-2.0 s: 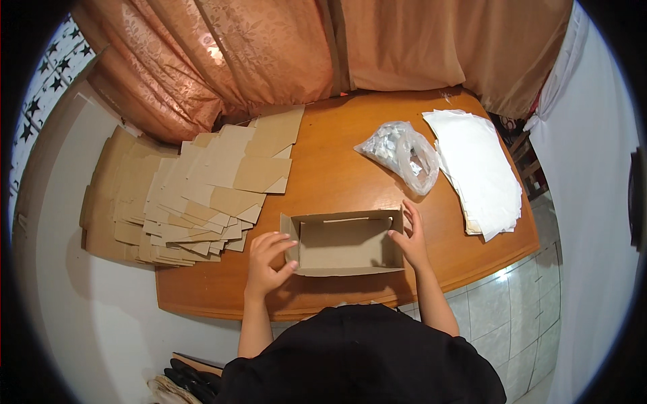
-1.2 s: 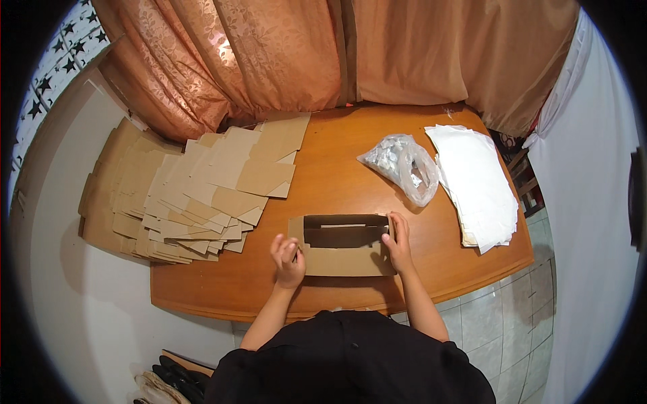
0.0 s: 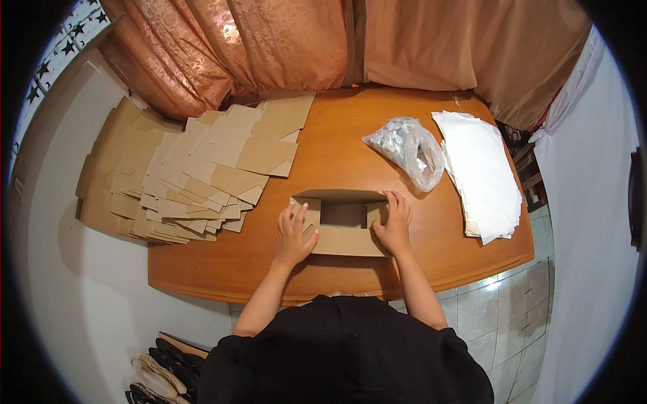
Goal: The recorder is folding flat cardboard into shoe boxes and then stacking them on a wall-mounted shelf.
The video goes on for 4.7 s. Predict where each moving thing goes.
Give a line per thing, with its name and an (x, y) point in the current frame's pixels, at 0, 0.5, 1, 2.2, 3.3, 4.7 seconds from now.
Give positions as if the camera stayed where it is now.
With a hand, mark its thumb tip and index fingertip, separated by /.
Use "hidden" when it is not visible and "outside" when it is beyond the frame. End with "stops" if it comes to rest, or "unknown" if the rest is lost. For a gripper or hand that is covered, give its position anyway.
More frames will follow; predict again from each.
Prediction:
brown cardboard shoe box: (342, 223) (343, 225) (341, 204) (341, 212) (345, 202) (339, 206)
white tissue paper sheet: (481, 174) (481, 174) (481, 174) (481, 174) (481, 174) (470, 207)
left hand: (316, 229)/(306, 206) (319, 228)/(320, 215) (263, 195)/(282, 196) (315, 260)/(314, 259) (341, 233)/(337, 217) (466, 201)/(463, 194)
right hand: (379, 220)/(387, 193) (370, 221)/(382, 197) (417, 191)/(398, 190) (391, 252)/(387, 242) (402, 211)/(400, 195) (544, 237)/(560, 220)

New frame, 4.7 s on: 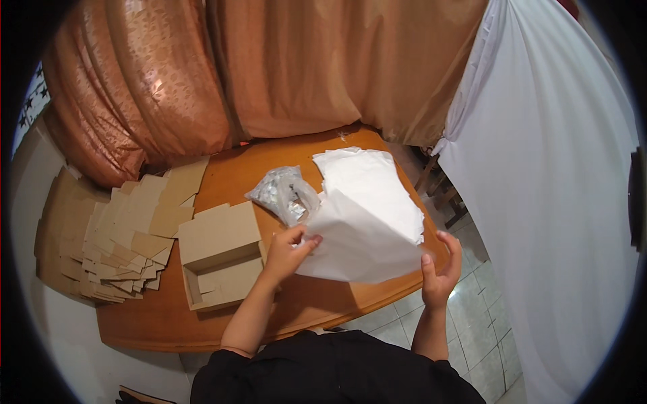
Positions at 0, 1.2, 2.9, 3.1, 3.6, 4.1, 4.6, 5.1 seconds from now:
white tissue paper sheet: (356, 240) (240, 254) (251, 277) (244, 282) (236, 276) (239, 279) stops
left hand: (318, 240)/(317, 234) (189, 289)/(189, 283) (253, 291)/(267, 287) (244, 287)/(253, 280) (229, 303)/(243, 294) (219, 302)/(220, 296) (223, 280)/(212, 252) (226, 282)/(228, 268)
right hand: (414, 257)/(434, 234) (275, 266)/(271, 262) (267, 297)/(267, 292) (264, 301)/(266, 286) (230, 283)/(238, 275) (256, 296)/(263, 290) (255, 278)/(241, 251) (260, 270)/(253, 263)

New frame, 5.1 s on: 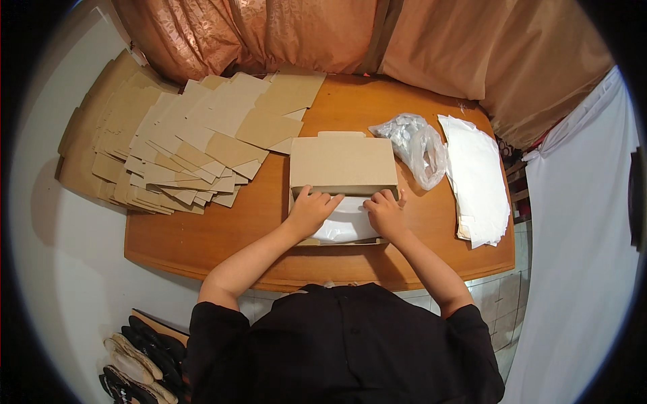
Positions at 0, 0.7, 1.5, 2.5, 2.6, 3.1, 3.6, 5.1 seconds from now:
brown cardboard shoe box: (343, 190) (343, 190) (343, 190) (348, 203) (349, 212) stops
small silica gel packet: hidden hidden (440, 158) (346, 218) (346, 218) hidden hidden hidden
left hand: (329, 215)/(341, 200) (339, 223)/(333, 223) (340, 243)/(336, 225) (311, 244)/(312, 241) (311, 243)/(311, 240) (308, 246)/(311, 242) (308, 243)/(310, 239) (345, 239)/(366, 211)
right hand: (371, 211)/(367, 202) (435, 156)/(434, 152) (439, 162)/(438, 163) (409, 170)/(416, 159) (400, 194)/(412, 182) (380, 239)/(399, 223) (373, 238)/(390, 221) (384, 242)/(382, 239)

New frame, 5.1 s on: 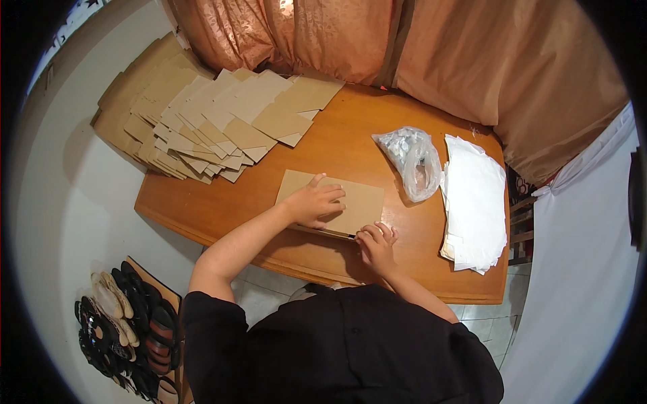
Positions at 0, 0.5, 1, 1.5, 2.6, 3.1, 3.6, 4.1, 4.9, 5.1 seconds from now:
brown cardboard shoe box: (332, 206) (341, 201) (342, 199) (342, 200) (314, 231) (188, 334) hidden hidden hidden hidden
left hand: (323, 230)/(346, 208) (332, 228)/(352, 204) (335, 223)/(354, 209) (332, 226)/(344, 220) (299, 261)/(287, 244) (213, 378)/(199, 360) unknown
right hand: (360, 241)/(358, 238) (366, 237)/(365, 231) (371, 236)/(370, 230) (376, 237)/(377, 222) (358, 262)/(349, 234) (259, 359)/(229, 333) unknown

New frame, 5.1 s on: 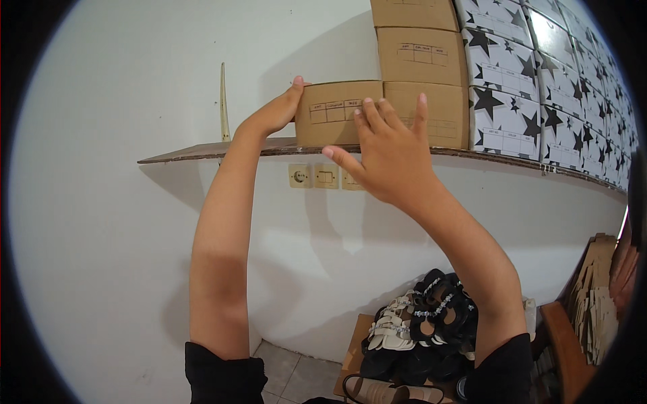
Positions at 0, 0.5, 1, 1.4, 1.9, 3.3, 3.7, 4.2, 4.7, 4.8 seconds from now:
left hand: (298, 72)/(309, 91) (246, 182)/(258, 150) (431, 391)/(434, 386) (536, 402)/(540, 399) (570, 386)/(575, 378) unknown
right hand: (333, 150)/(364, 108) (466, 295)/(479, 263) (518, 396)/(530, 385) unknown

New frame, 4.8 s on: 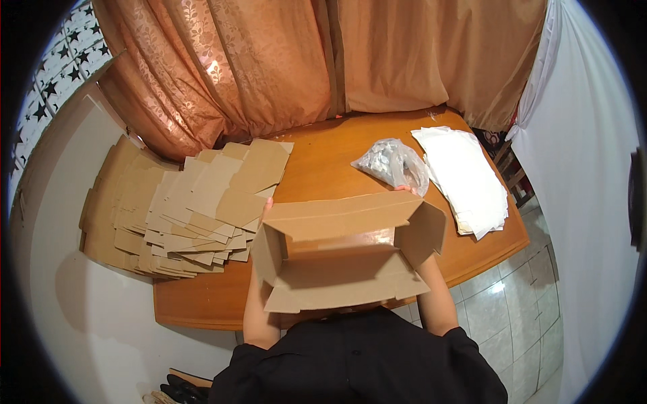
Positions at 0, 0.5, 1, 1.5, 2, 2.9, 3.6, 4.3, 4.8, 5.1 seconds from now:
brown cardboard shoe box: (346, 252) (343, 256) (344, 251) (350, 247) (357, 249) (345, 250) (347, 254) (345, 223) (342, 239) (345, 237)
left hand: (278, 207)/(295, 222) (286, 237)/(293, 240) (300, 286)/(299, 252) (301, 256)/(285, 239) (312, 260)/(310, 247) (317, 260)/(315, 249) (319, 245)/(307, 228) (258, 220)/(278, 214) (309, 262)/(295, 245) (310, 284)/(302, 266)
right hand: (406, 194)/(397, 195) (395, 233)/(395, 235) (398, 243)/(403, 225) (416, 236)/(407, 238) (427, 239)/(413, 233) (383, 250)/(395, 225) (378, 242)/(387, 229) (425, 205)/(406, 214) (397, 251)/(400, 239) (391, 277)/(393, 268)

